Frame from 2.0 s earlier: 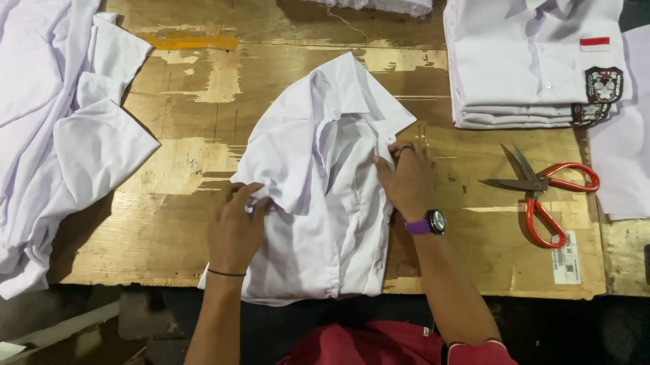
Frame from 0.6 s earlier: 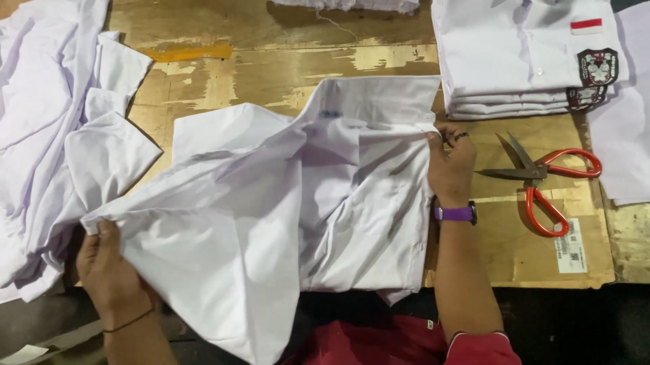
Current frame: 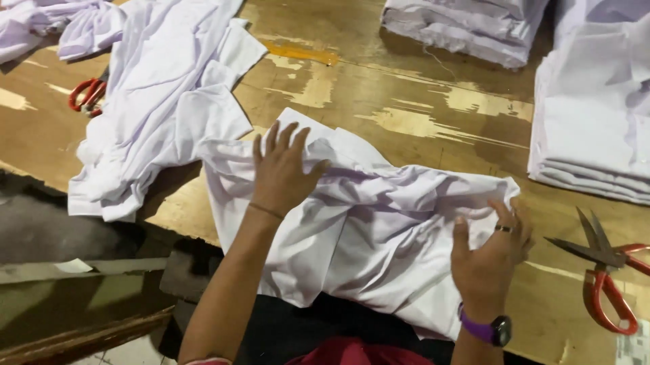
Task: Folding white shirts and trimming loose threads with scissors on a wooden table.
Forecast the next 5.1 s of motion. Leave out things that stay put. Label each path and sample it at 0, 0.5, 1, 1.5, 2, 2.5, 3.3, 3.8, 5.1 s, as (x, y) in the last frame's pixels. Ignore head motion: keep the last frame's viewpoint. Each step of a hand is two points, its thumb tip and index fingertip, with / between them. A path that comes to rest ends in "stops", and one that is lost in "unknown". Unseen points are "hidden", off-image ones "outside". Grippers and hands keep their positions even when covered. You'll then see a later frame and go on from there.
white short-sleeved shirt: (350, 223) (374, 234) (370, 219) (371, 221) (360, 221) (368, 232) (378, 233) (392, 247) (398, 245)
left hand: (327, 163)/(308, 131) (365, 207)/(370, 190) (398, 281)/(398, 265) (298, 142)/(292, 151) (270, 127)/(272, 135) (374, 177)/(370, 142) (420, 271)/(440, 262) (422, 311)/(450, 304) (255, 207)/(256, 187)
right hand: (461, 217)/(489, 201) (352, 208)/(344, 208) (348, 198)/(344, 199) (356, 216)/(353, 220) (371, 329)/(369, 304) (454, 212)/(472, 189) (405, 200)/(405, 184) (401, 218)/(406, 209) (599, 211)/(610, 208)

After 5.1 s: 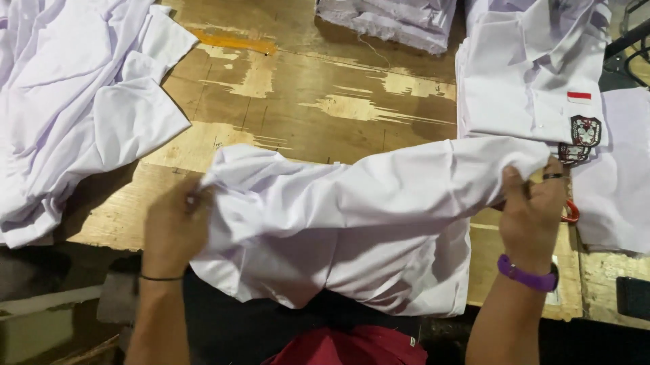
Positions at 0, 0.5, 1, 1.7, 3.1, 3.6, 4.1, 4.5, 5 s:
white short-sleeved shirt: (350, 218) (318, 123) (325, 101) (319, 161) (293, 172) (285, 171) (289, 175) (298, 188) (321, 202)
right hand: (511, 163)/(518, 160) outside/(630, 1) outside/(636, 126) (460, 226)/(457, 217) (277, 217)/(262, 189) (267, 159)/(258, 133) (272, 108)/(272, 79) (341, 99)/(347, 86) (436, 147)/(448, 148)

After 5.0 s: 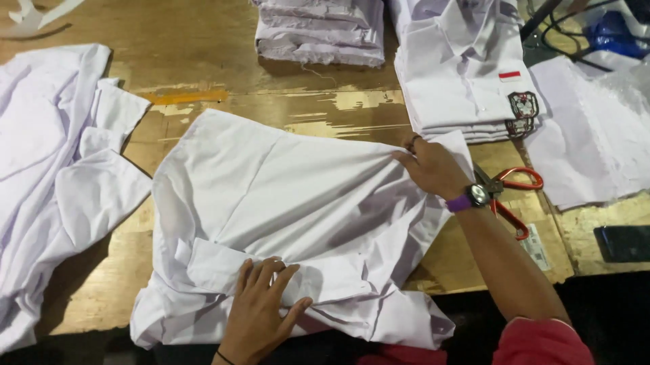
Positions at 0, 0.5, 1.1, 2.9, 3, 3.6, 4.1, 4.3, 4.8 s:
white short-sleeved shirt: (300, 233) (320, 247) (309, 229) outside outside (308, 211) (306, 202) (310, 206) (309, 209)
left hand: (308, 298)/(296, 266) (266, 292)/(241, 300) (231, 208)/(235, 193) outside outside (200, 106)/(189, 97) (232, 113)/(227, 86) (284, 139)/(272, 110) (281, 149)/(261, 117)
right hand: (393, 155)/(405, 152) (448, 237)/(452, 243) (389, 343)/(394, 342) unknown

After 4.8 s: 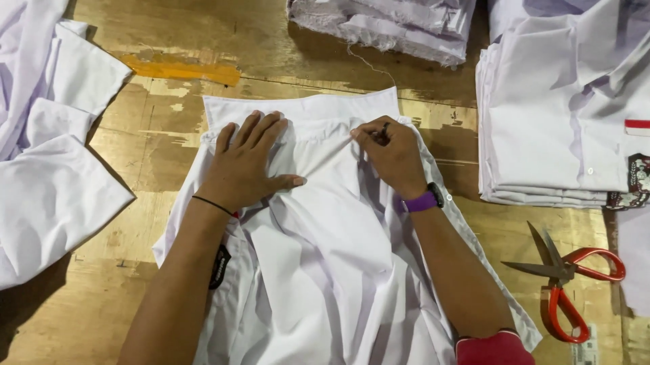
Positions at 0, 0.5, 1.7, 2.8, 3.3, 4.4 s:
white short-sleeved shirt: (325, 238) (322, 249) (305, 263) (312, 276) (317, 274) (333, 273)
left hand: (305, 180)/(285, 124) (284, 187)/(267, 129) unknown
right hand: (357, 135)/(354, 136) (396, 144)/(413, 114) (511, 334)/(525, 326) outside outside outside

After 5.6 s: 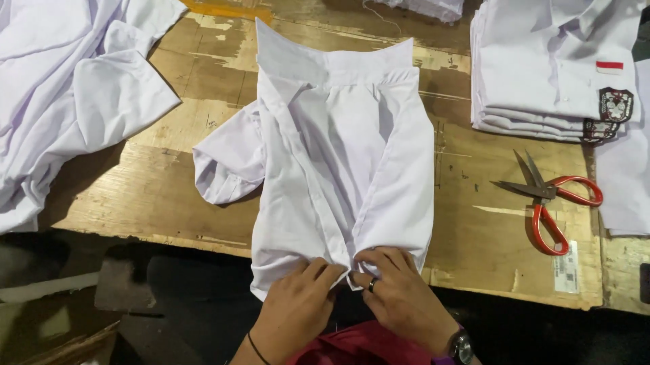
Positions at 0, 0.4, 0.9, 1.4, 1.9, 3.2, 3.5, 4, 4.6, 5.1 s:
white short-sleeved shirt: (335, 172) (330, 182) (333, 179) (328, 191) (322, 193) (350, 198) (360, 185) (374, 187) (366, 182) (366, 183)
left hand: (328, 295)/(341, 273) (280, 263)/(288, 235) (263, 86)/(250, 86) (322, 147)/(330, 131) (350, 187)/(347, 154) (289, 171)/(287, 154) (349, 145)/(351, 145) (393, 190)/(397, 168) (376, 191)/(373, 182) (383, 185)/(364, 166)
right hand: (360, 290)/(352, 278) (423, 245)/(412, 230) (414, 86)/(423, 87) (377, 121)/(384, 117) (344, 140)/(382, 88) (441, 117)/(448, 107) (542, 197)/(544, 192) (396, 192)/(401, 184) (397, 190)/(395, 195) (547, 198)/(552, 187)

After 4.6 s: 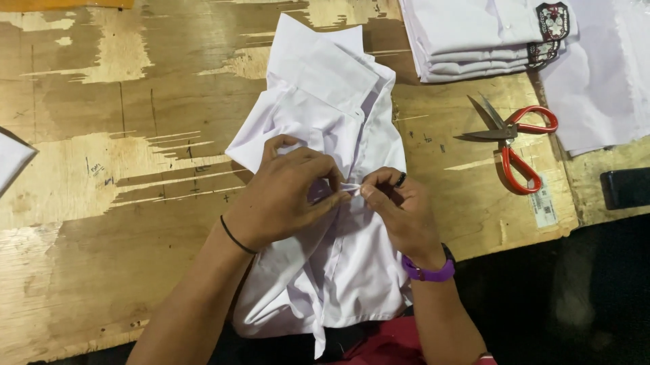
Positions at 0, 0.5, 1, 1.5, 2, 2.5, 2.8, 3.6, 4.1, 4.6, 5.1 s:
red-handled scissors: (509, 135) (511, 135) (510, 136) (516, 178) (427, 239) (399, 232) (396, 228) (393, 225) (394, 230) (420, 240) (424, 249)
left hand: (340, 197)/(334, 189) (346, 189)/(316, 173) (344, 185)/(316, 168) (342, 183)/(310, 166) (345, 182)/(338, 171) (347, 194)/(330, 168) (349, 199)/(329, 161) (350, 203)/(335, 155) (351, 204)/(333, 159) (350, 198)/(339, 178) (350, 207)/(341, 185)
right hand: (363, 189)/(363, 194) (515, 145)/(517, 131) (512, 157)/(514, 124) (502, 197)/(524, 183) (415, 278)/(416, 218) (389, 276)/(396, 215) (386, 273)/(392, 214) (382, 271)/(393, 211) (385, 273)/(391, 215) (413, 285)/(420, 224) (424, 285)/(422, 227)

